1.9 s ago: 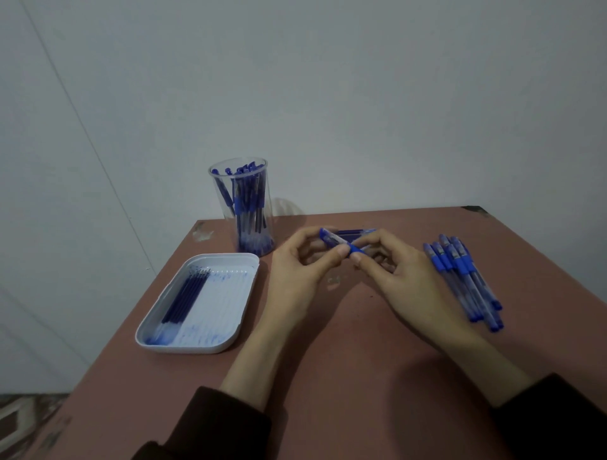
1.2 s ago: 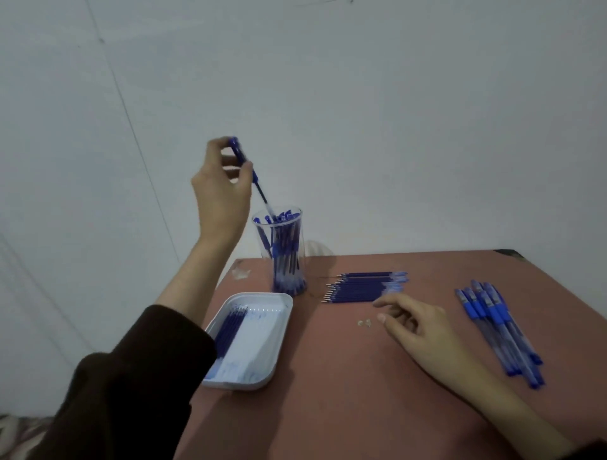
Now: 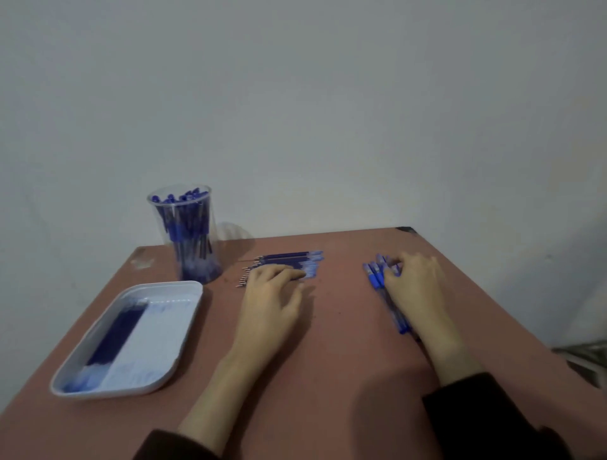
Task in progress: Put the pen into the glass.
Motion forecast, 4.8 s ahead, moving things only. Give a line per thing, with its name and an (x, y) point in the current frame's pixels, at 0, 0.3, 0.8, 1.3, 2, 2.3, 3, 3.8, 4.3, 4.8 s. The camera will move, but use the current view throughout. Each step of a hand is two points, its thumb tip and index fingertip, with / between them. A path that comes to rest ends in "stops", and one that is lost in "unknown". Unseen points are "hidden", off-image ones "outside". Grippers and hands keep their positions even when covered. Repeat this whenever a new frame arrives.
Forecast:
blue gel pen: hidden hidden (390, 286) (386, 270) (335, 299) (350, 280) (312, 299) (316, 285) (326, 277) (333, 286)
blue gel pen: (384, 296) (384, 296) (374, 299) (343, 284) stops
clear pen cap with blue clip: hidden hidden hidden (371, 244) (286, 293) (298, 311) (309, 332) stops
small metal pen tip cone: hidden hidden hidden hidden (299, 293) (319, 270) (282, 262) (263, 261) (293, 317) (293, 319)
left hand: (300, 287)/(304, 279) (284, 287)/(292, 276) (284, 282)/(291, 270) (278, 277)/(287, 269) (295, 294)/(298, 284) (296, 303)/(296, 298) (287, 267)/(299, 267) (274, 262)/(270, 248) (298, 325)/(304, 305) (283, 288)/(287, 279)
right hand: (393, 264)/(392, 263) (392, 265)/(405, 281) (383, 267)/(400, 274) (374, 260)/(384, 264) (296, 294)/(288, 279) (338, 283)/(331, 265) (297, 278)/(285, 290) (299, 283)/(296, 278) (313, 274)/(310, 268) (316, 287)/(305, 278)

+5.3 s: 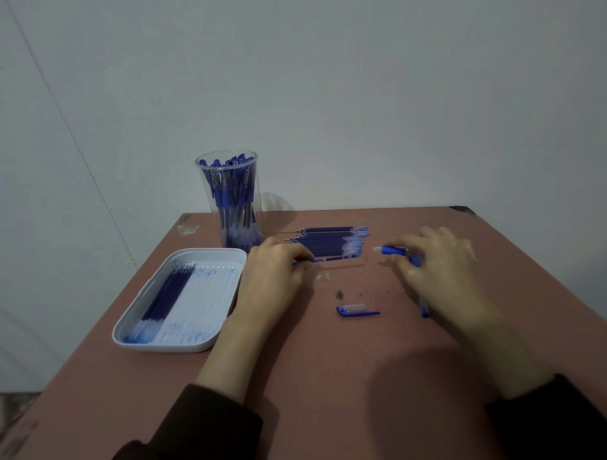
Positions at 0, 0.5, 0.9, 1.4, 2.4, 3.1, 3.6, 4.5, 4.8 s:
blue gel pen: (408, 253) (398, 257) (369, 268) (359, 276) (382, 260) (374, 247) (386, 248) (370, 259) (364, 252)
small metal pen tip cone: (340, 294) (340, 294) (340, 294) (340, 294) (340, 294) (340, 294) (335, 250) (337, 242) (339, 230)
thin blue ink refill: (327, 259) (327, 256) (315, 258) stops
thin blue ink refill: hidden hidden hidden hidden (297, 239) (346, 223) hidden hidden hidden
left hand: (306, 256)/(314, 251) (315, 250)/(316, 240) (298, 246)/(300, 242) (174, 291)/(177, 291) (298, 234)/(297, 226) (347, 258)/(348, 240) (331, 253)/(338, 245) (340, 245)/(333, 221) (339, 241)/(340, 235)
right hand: (397, 251)/(382, 240) (382, 254)/(372, 239) (354, 265)/(345, 251) (349, 280)/(336, 267) (368, 261)/(357, 249) (365, 245)/(358, 234) (375, 245)/(368, 235) (356, 254)/(344, 249) (354, 247)/(343, 246)

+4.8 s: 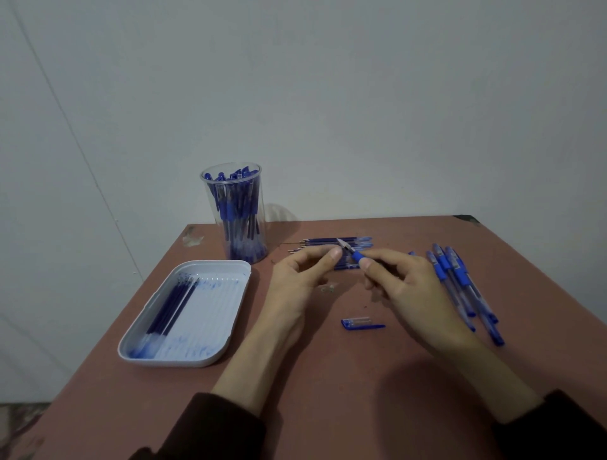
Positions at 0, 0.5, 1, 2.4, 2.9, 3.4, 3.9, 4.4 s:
blue gel pen: (368, 265) (367, 263) (375, 291) (393, 269) (372, 274) (360, 268) (192, 95) (224, 157)
clear pen cap with blue clip: (361, 323) (361, 323) (361, 323) (329, 271) (336, 275) (326, 251) (154, 61) (219, 134)
small metal pen tip cone: (342, 244) (345, 242) (345, 257) (356, 269) hidden hidden hidden hidden
left hand: (343, 254)/(344, 248) (345, 252)/(349, 247) (348, 256)/(363, 257) (348, 278)/(347, 263) (355, 284)/(346, 273) (337, 261)/(330, 244) (173, 73)/(156, 61) (217, 143)/(217, 119)
right hand: (358, 260)/(347, 259) (361, 260)/(347, 260) (359, 273)/(338, 282) (380, 271)/(368, 264) (366, 274)/(358, 270) (357, 269)/(346, 257) (353, 283)/(337, 269) (346, 289)/(329, 283)

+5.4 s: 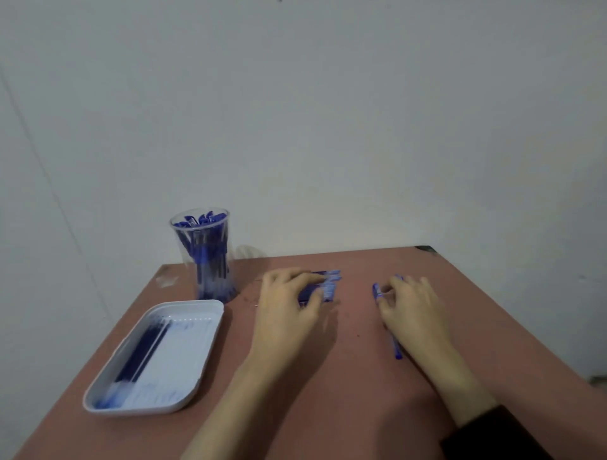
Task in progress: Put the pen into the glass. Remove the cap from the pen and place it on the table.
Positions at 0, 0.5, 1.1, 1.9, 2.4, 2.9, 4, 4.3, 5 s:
blue gel pen: (387, 318) (369, 288) (352, 314) (366, 302) (329, 322) (328, 299) (346, 302) (338, 312) (379, 300)
clear pen cap with blue clip: (377, 292) (339, 268) (314, 303) (348, 366) stops
small metal pen tip cone: hidden hidden hidden (338, 285) (305, 286) (313, 278) (321, 338) stops
left hand: (319, 290)/(327, 281) (309, 297)/(310, 277) (320, 304)/(319, 295) (352, 366)/(341, 355) (314, 294)/(325, 288) (306, 286)/(301, 267) (326, 345)/(331, 315) (317, 307)/(319, 302) (279, 307)/(289, 301)
right hand: (383, 292)/(385, 289) (362, 286)/(365, 286) (324, 308)/(320, 295) (351, 299)/(347, 291) (321, 296)/(315, 323) (324, 294)/(319, 287) (338, 296)/(336, 288) (324, 313)/(320, 305) (363, 298)/(356, 294)

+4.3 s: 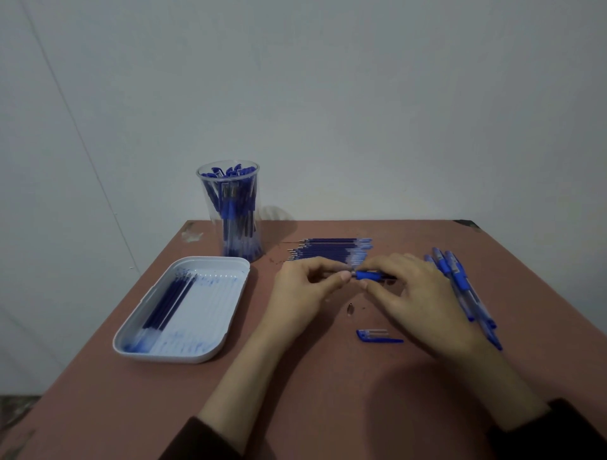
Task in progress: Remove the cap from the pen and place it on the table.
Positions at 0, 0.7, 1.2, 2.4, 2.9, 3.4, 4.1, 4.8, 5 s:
blue gel pen: (385, 278) (428, 268) (400, 276) (372, 287) (376, 285) (381, 278) (377, 274) (392, 264) (382, 270)
small metal pen tip cone: (350, 308) (350, 308) (350, 308) (350, 308) (350, 308) (350, 308) (350, 308) (342, 263) (335, 249)
thin blue ink refill: hidden (327, 277) (327, 269) (321, 267) (321, 267) hidden hidden hidden hidden
thin blue ink refill: hidden hidden hidden hidden (290, 258) (306, 249) (330, 249) (374, 234) hidden
left hand: (349, 274)/(353, 268) (307, 271)/(318, 265) (322, 262)/(317, 256) (174, 297)/(168, 295) (286, 248)/(288, 234) (303, 241)/(298, 239) (345, 257)/(343, 247) (347, 269)/(348, 261) (341, 255)/(341, 246)
right hand: (358, 280)/(353, 272) (399, 268)/(392, 263) (379, 272)/(373, 266) (351, 289)/(347, 282) (356, 280)/(350, 276) (362, 272)/(356, 266) (360, 270)/(356, 260) (380, 247)/(372, 238) (364, 264)/(359, 254)

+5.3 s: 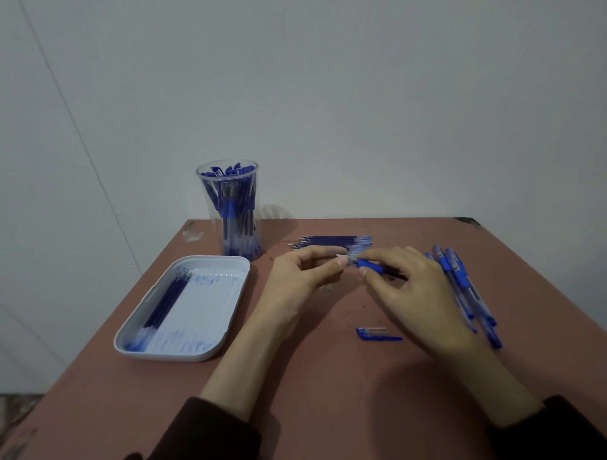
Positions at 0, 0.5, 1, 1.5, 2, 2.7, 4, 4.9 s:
blue gel pen: (384, 270) (370, 266) (369, 266) (377, 290) (395, 266) (375, 276) (210, 136) hidden
clear pen cap with blue clip: (377, 334) (377, 334) (377, 334) (377, 334) (337, 275) (337, 275) (198, 96) hidden
small metal pen tip cone: (343, 258) (345, 250) (345, 245) (347, 248) (360, 256) hidden hidden hidden
left hand: (348, 260)/(349, 251) (345, 251)/(335, 232) (342, 253)/(350, 245) (357, 253)/(364, 252) (344, 274)/(346, 270) (351, 276)/(348, 271) (207, 111)/(194, 69) (293, 170)/(293, 176)
right hand: (361, 269)/(356, 254) (355, 261)/(344, 251) (359, 256)/(347, 255) (359, 262)/(341, 273) (375, 259)/(365, 251) (363, 275)/(357, 273) (344, 288)/(334, 280) (366, 271)/(357, 264)

